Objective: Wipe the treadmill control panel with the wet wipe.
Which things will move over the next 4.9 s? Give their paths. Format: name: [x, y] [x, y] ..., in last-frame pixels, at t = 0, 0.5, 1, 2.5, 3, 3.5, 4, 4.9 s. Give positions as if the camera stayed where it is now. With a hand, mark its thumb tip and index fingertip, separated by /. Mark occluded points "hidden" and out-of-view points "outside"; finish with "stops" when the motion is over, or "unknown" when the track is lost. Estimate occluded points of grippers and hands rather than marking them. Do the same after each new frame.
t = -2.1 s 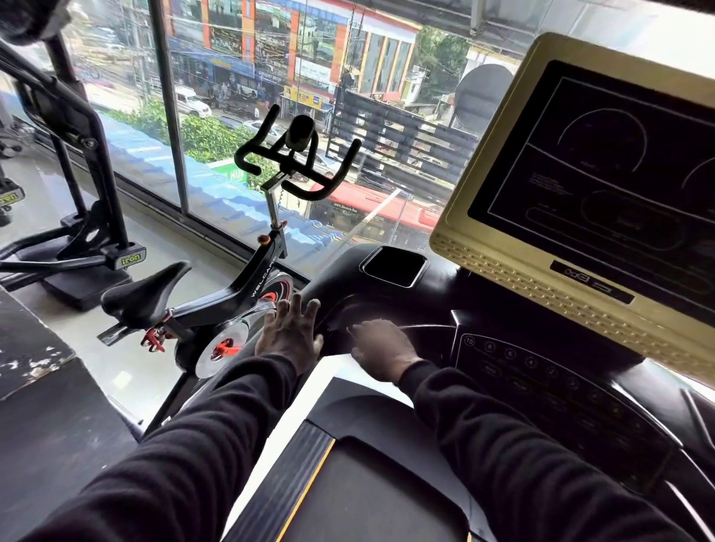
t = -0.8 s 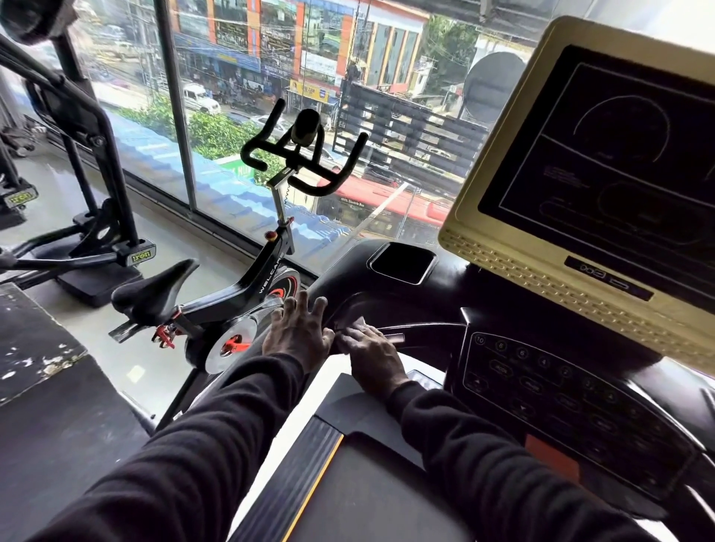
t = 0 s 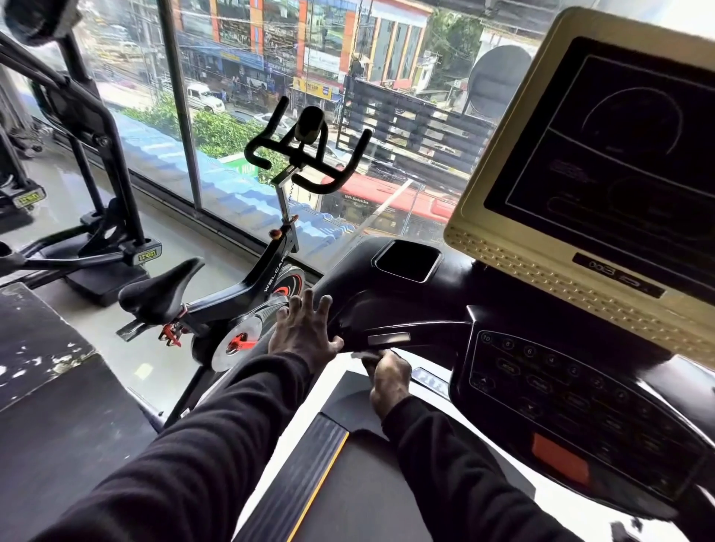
white wet wipe: [366, 356] [371, 356] [402, 353] hidden hidden [510, 363] outside outside
left hand: [342, 337]/[327, 297] [344, 336]/[328, 294] [344, 336]/[328, 294] [345, 336]/[328, 295] [348, 338]/[333, 307] [500, 370]/[487, 361] [695, 445]/[688, 421] [711, 441]/[681, 421]
right hand: [370, 356]/[359, 351] [386, 351]/[372, 354] [423, 346]/[409, 355] [410, 325]/[437, 332] [362, 332]/[356, 339] [522, 372]/[514, 375] outside outside

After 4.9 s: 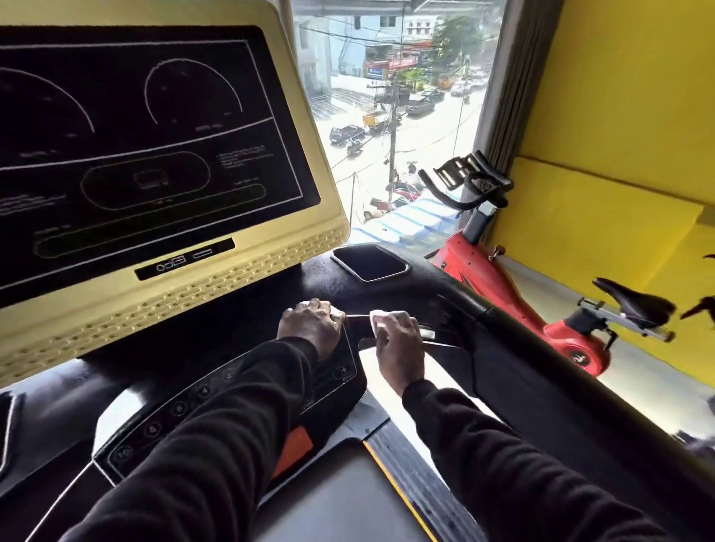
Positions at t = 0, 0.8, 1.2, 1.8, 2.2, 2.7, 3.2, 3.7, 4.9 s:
white wet wipe: [379, 318] [386, 320] [388, 325] [426, 326] [421, 327] [408, 320] [406, 318] [372, 313] [368, 337]
right hand: [381, 331]/[375, 317] [388, 336]/[377, 312] [391, 345]/[379, 322] [426, 337]/[419, 322] [433, 348]/[423, 324] [417, 340]/[408, 319] [404, 340]/[402, 322] [367, 341]/[372, 317] [375, 345]/[367, 336]

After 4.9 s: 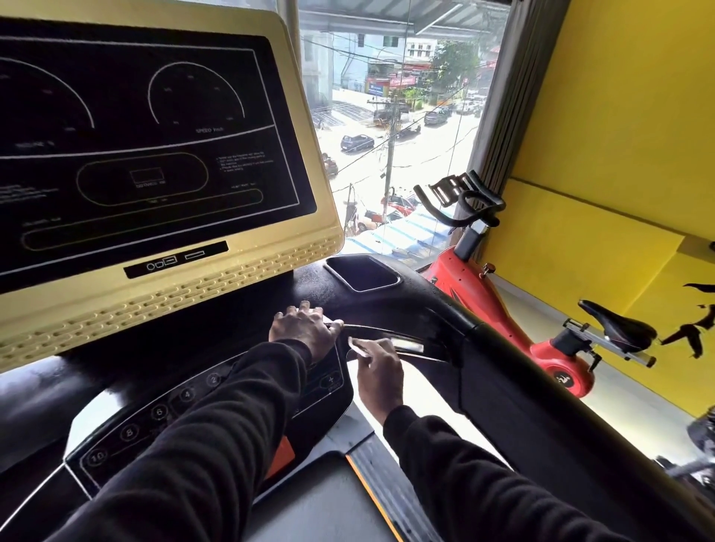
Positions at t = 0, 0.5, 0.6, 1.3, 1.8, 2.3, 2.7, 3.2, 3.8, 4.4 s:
white wet wipe: [356, 346] [362, 358] [373, 355] [397, 358] [408, 358] [385, 324] [404, 332] [420, 360] [388, 348] [386, 332]
right hand: [363, 355]/[355, 346] [369, 356]/[367, 350] [377, 354]/[374, 347] [396, 357]/[391, 349] [415, 358]/[413, 352] [393, 345]/[391, 330] [403, 352]/[402, 335] [420, 364]/[423, 359] [399, 342]/[395, 340] [388, 341]/[388, 334]

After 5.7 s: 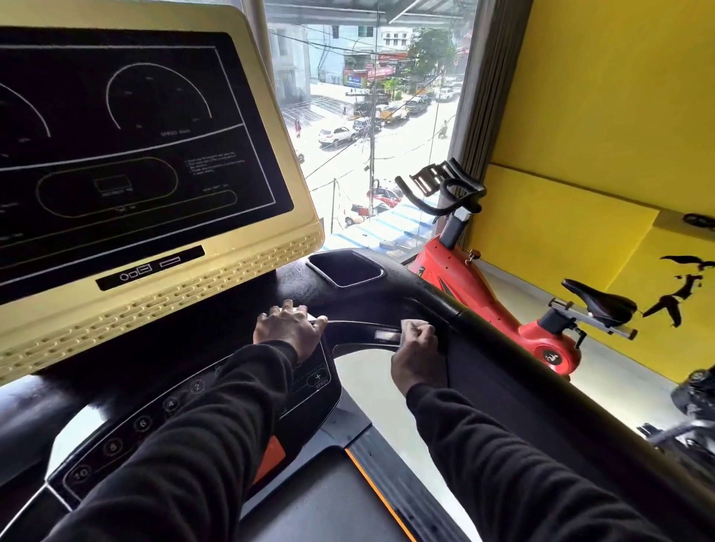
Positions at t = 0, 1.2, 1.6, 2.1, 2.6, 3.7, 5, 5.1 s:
white wet wipe: [409, 327] [408, 352] [387, 352] [355, 319] [312, 295] [302, 267] [308, 264] [307, 263]
left hand: [323, 317]/[300, 309] [322, 317]/[300, 312] [321, 316]/[299, 312] [321, 309]/[299, 307] [302, 302]/[279, 299] [295, 302]/[270, 293] [297, 302]/[282, 300] [296, 301]/[281, 300]
right hand: [403, 345]/[398, 331] [413, 350]/[414, 339] [392, 350]/[385, 348] [363, 312]/[359, 309] [318, 300]/[311, 300] [299, 285]/[299, 267] [311, 278]/[304, 267] [309, 275]/[304, 269]

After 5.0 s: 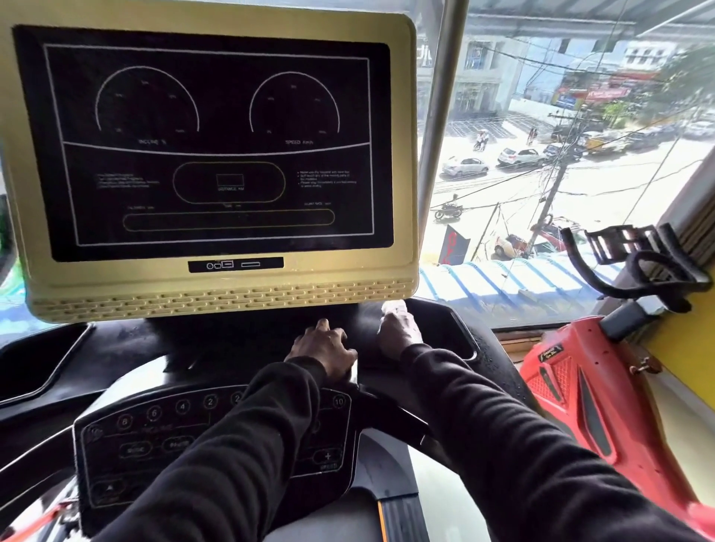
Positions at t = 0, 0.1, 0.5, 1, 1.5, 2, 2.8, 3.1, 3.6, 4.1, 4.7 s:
white wet wipe: [392, 306] [391, 304] [410, 339] [447, 364] [450, 355] [458, 365] [475, 336] [466, 324] [463, 319] [470, 332] [474, 325]
left hand: [354, 348]/[344, 337] [353, 346]/[343, 336] [354, 350]/[340, 334] [396, 362]/[389, 332] [398, 363]/[391, 334] [417, 364]/[403, 320] [438, 354]/[409, 315] stops
right hand: [387, 324]/[388, 307] [386, 319]/[387, 309] [410, 350]/[404, 336] [476, 408]/[445, 351] [443, 392]/[443, 348] [455, 406]/[461, 353] [463, 358]/[473, 329] [463, 354]/[460, 321] [458, 351]/[452, 348] [461, 352]/[452, 347] [439, 338]/[470, 317]

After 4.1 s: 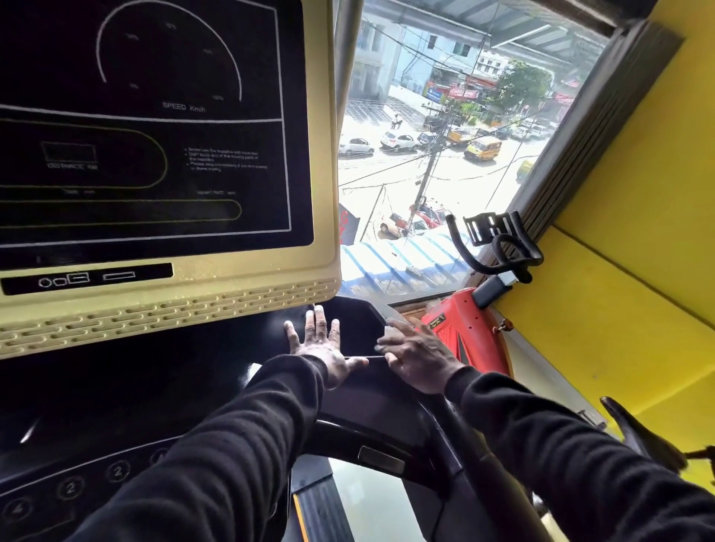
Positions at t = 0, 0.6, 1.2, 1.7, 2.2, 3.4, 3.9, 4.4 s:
white wet wipe: [393, 329] [395, 321] [374, 297] [384, 305] [396, 314] [418, 370] [363, 355] [411, 358]
left hand: [364, 356]/[332, 317] [365, 357]/[332, 318] [365, 357]/[333, 317] [364, 357]/[334, 311] [364, 355]/[332, 319] [347, 350]/[341, 327] [348, 349]/[340, 331] [369, 362]/[371, 324]
right hand: [387, 352]/[375, 345] [364, 339]/[390, 311] [354, 318]/[367, 295] [326, 302]/[324, 305] [373, 324]/[391, 305] [414, 392]/[412, 371] [375, 383]/[366, 367] [417, 381]/[411, 355]

